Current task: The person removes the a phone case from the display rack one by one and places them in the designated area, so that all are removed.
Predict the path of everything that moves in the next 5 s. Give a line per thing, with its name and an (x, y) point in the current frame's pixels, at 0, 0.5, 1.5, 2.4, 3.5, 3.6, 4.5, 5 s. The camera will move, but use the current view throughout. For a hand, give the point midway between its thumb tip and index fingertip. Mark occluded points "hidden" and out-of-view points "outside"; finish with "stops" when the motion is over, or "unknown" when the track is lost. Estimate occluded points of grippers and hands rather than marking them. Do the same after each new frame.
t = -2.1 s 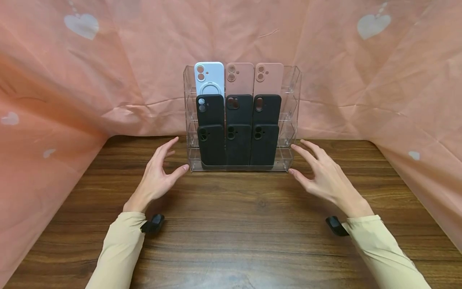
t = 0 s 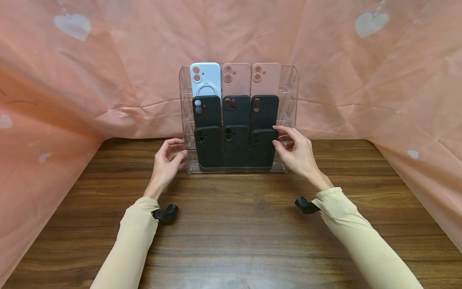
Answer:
black phone case: (262, 149) (264, 148) (274, 141) (262, 157) (239, 181) (236, 183) (218, 194) (209, 198)
right hand: (279, 134) (280, 134) (299, 127) (286, 142) (258, 160) (255, 161) (234, 171) (223, 174)

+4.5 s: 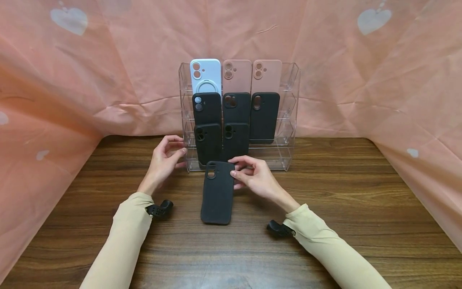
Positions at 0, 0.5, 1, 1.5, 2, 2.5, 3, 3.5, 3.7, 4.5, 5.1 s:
black phone case: (218, 193) (209, 196) (203, 200) (198, 202) (195, 205) (194, 207) stops
right hand: (234, 169) (223, 172) (215, 175) (211, 178) (208, 182) (207, 184) (206, 185) (207, 185) (207, 185) (222, 177) (241, 152)

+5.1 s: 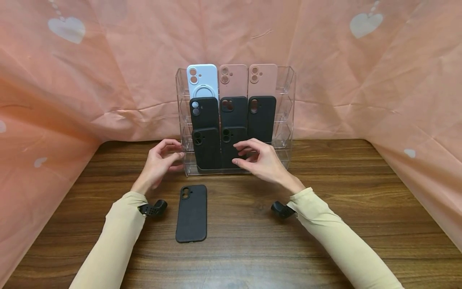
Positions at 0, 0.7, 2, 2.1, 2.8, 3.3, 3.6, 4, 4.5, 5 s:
black phone case: (233, 147) (233, 147) (233, 148) (233, 148) (234, 149) (235, 146) (239, 141) (238, 142) (238, 150) (237, 163)
right hand: (239, 155) (250, 140) (248, 134) (248, 135) (248, 135) (252, 130) (257, 125) (259, 125) (260, 133) (260, 144)

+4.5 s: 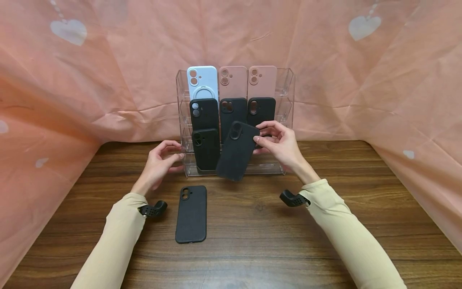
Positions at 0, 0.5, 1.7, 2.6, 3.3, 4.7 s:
black phone case: (238, 151) (237, 164) (231, 200) (225, 209) (221, 214) (220, 215)
right hand: (260, 134) (259, 145) (244, 175) (237, 184) (232, 190) (235, 184)

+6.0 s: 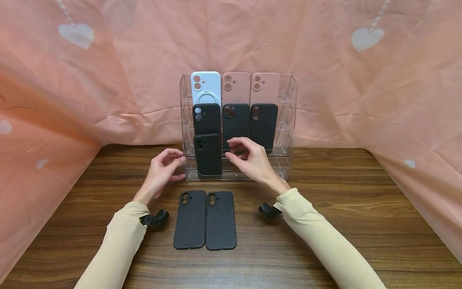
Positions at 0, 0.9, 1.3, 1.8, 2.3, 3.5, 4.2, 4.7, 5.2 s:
black phone case: (208, 155) (208, 155) (208, 155) (208, 157) (209, 157) (218, 149) (227, 152) (233, 164) (240, 178)
right hand: (231, 149) (222, 140) (222, 141) (222, 142) (222, 143) (235, 134) (245, 136) (252, 145) (258, 156)

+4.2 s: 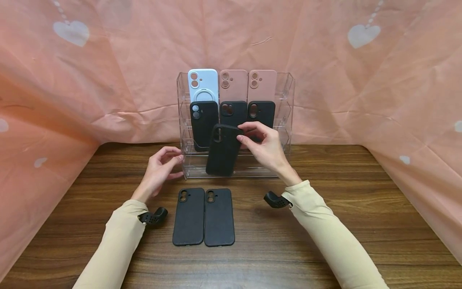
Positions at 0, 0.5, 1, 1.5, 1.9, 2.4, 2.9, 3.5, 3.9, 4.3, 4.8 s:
black phone case: (224, 150) (231, 162) (238, 176) (247, 187) (252, 196) (252, 209) (250, 212) stops
right hand: (243, 134) (249, 142) (255, 154) (263, 165) (266, 173) (262, 184) (259, 187) (258, 191) stops

